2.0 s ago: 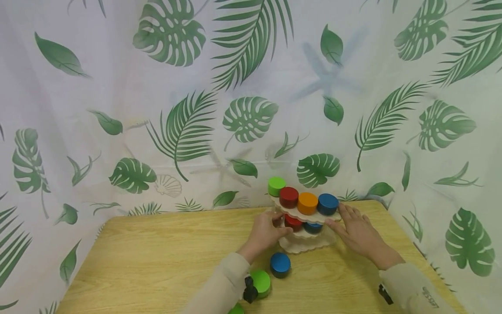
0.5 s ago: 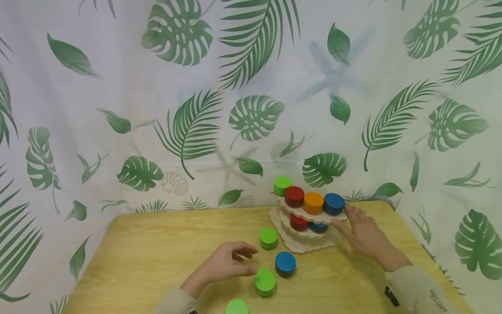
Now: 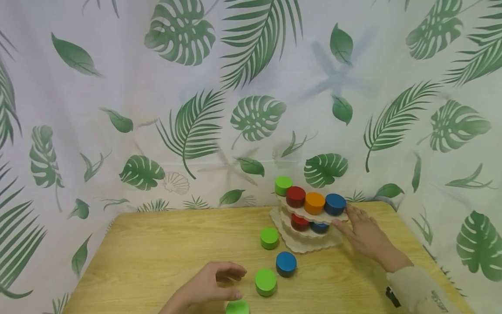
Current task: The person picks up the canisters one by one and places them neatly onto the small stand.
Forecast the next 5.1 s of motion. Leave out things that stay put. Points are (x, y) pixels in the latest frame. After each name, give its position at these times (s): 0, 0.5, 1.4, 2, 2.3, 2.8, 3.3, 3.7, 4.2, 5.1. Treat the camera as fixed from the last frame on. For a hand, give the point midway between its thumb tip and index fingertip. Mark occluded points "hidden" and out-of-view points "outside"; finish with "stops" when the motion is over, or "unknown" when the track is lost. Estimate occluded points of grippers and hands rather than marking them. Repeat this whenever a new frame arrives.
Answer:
green canister: (238, 308) (238, 308) (238, 307) (237, 305) (237, 302) (237, 277) (246, 248) (249, 236) (259, 229) (272, 218)
left hand: (252, 269) (245, 285) (248, 296) (248, 294) (248, 288) (248, 265) (256, 238) (259, 227) (269, 221) (281, 212)

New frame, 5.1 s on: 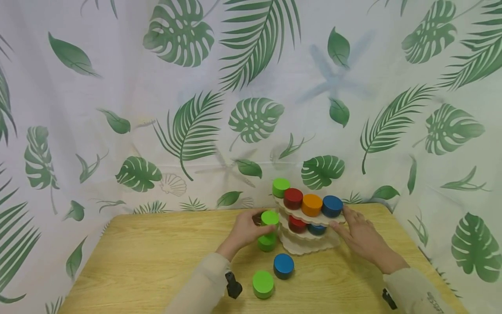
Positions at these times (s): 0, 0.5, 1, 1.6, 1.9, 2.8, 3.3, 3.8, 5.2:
green canister: (270, 220) (274, 214) (276, 214) (280, 212) stops
left hand: (278, 213) (281, 208) (284, 208) (288, 207) (288, 205) (290, 206) (290, 205) (282, 206) (273, 231)

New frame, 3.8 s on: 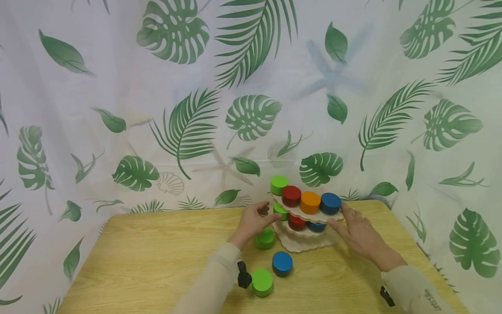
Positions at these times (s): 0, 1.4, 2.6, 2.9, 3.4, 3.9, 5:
green canister: (266, 238) (266, 238) (271, 237) (276, 236) (289, 239) (300, 243) (301, 247)
left hand: (280, 204) (272, 229) (278, 230) (283, 231) (294, 234) (304, 238) (306, 241)

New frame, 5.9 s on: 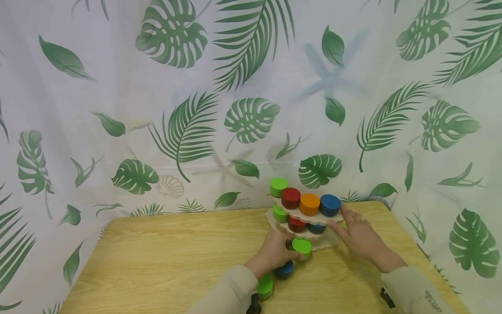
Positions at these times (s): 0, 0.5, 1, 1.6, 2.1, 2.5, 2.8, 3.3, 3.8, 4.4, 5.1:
left hand: (306, 241) (304, 241) (304, 237) (304, 237) (302, 238) (293, 238) (287, 241) (289, 251) stops

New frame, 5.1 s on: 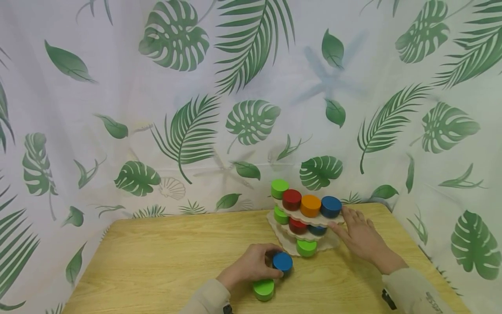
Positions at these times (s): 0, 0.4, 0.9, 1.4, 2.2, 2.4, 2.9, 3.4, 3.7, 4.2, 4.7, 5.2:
blue canister: (282, 263) (282, 259) (282, 253) (283, 248) (286, 245) (287, 244) (289, 242) stops
left hand: (289, 254) (288, 249) (288, 245) (290, 240) (293, 238) (293, 235) (294, 235) (295, 234) (296, 235) (296, 235) (295, 236) (286, 234)

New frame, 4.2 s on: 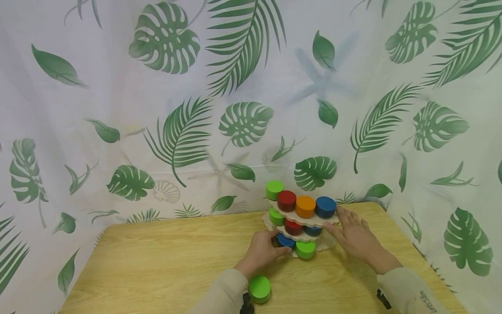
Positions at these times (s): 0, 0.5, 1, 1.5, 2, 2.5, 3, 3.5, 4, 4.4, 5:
green canister: (260, 289) (260, 289) (260, 289) (260, 289) (260, 289) (260, 289) (260, 289) (260, 288) (259, 287) (257, 269) (262, 250)
left hand: (292, 236) (291, 237) (281, 236) (275, 248) (268, 260) (266, 268) (268, 270) (268, 274) (268, 274) (267, 258) (270, 240)

